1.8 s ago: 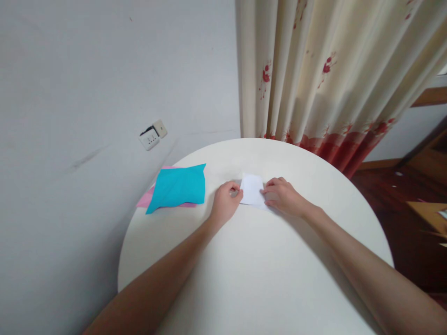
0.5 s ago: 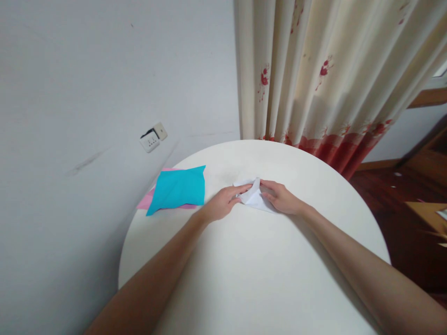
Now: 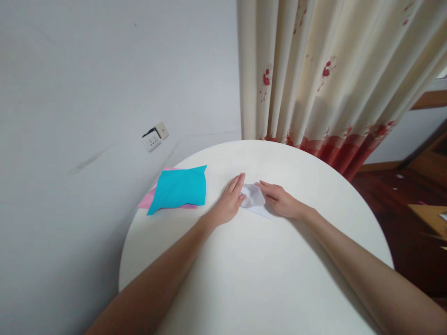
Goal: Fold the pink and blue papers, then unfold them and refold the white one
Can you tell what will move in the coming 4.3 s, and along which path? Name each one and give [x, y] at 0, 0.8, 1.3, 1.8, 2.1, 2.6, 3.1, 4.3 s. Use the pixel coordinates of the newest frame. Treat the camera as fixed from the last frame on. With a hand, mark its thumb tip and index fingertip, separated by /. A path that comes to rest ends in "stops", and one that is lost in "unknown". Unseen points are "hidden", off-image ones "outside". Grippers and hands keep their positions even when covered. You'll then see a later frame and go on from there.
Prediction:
white origami paper: [254, 197] [253, 207] [252, 208] [253, 209] [247, 209] [245, 205] [245, 205] [254, 205]
left hand: [245, 196]/[246, 175] [248, 202]/[253, 192] [249, 203]/[254, 194] [249, 204]/[251, 191] [245, 200]/[247, 189] [241, 194]/[247, 182] [242, 196]/[245, 186] [251, 204]/[247, 187]
right hand: [266, 197]/[252, 186] [256, 203]/[250, 187] [252, 218]/[250, 190] [255, 217]/[251, 189] [248, 214]/[245, 195] [248, 212]/[248, 194] [246, 217]/[247, 196] [261, 205]/[260, 198]

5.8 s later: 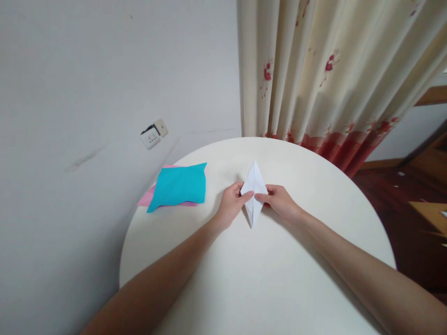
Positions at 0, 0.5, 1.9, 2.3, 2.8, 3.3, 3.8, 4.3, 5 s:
white origami paper: [254, 191] [256, 189] [258, 183] [259, 183] [263, 181] [262, 188] [260, 190] [258, 189] [266, 185]
left hand: [255, 192]/[251, 187] [254, 191]/[247, 190] [252, 193]/[253, 189] [254, 193]/[258, 186] [257, 195]/[262, 185] [255, 192]/[261, 190] [253, 193]/[256, 193] [256, 192]/[252, 186] [266, 201]/[265, 208]
right hand: [255, 195]/[255, 195] [256, 193]/[255, 192] [257, 190]/[256, 192] [260, 186]/[259, 189] [261, 185]/[258, 185] [261, 184]/[260, 186] [257, 188]/[255, 187] [256, 188]/[256, 187] [261, 185]/[263, 186]

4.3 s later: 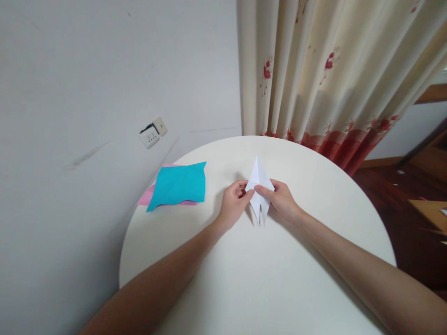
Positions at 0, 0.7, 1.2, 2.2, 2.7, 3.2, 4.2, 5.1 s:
white origami paper: [258, 188] [267, 184] [270, 182] [262, 187] [270, 184] [267, 183] [267, 183] [254, 216]
left hand: [256, 191]/[252, 184] [267, 200]/[266, 207] [269, 203]/[268, 205] [265, 198]/[266, 208] [267, 197]/[268, 208] unknown
right hand: [256, 187]/[256, 186] [262, 184]/[264, 185] [265, 181]/[266, 180] [258, 186]/[261, 189] [267, 181]/[268, 179] [264, 182]/[266, 182] [264, 181]/[266, 181] [257, 205]/[258, 207]

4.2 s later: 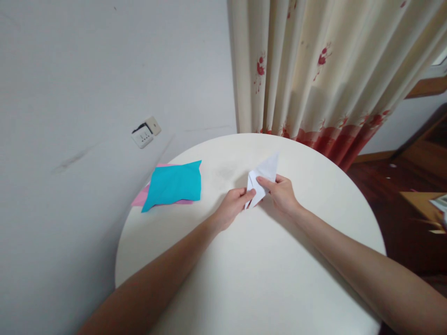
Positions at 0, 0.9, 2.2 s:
white origami paper: [261, 180] [249, 213] [250, 199]
left hand: [256, 190]/[260, 197] [249, 210]/[239, 217] [254, 193]/[255, 196]
right hand: [258, 178]/[260, 178] [251, 202]/[252, 204] [252, 186]/[255, 191]

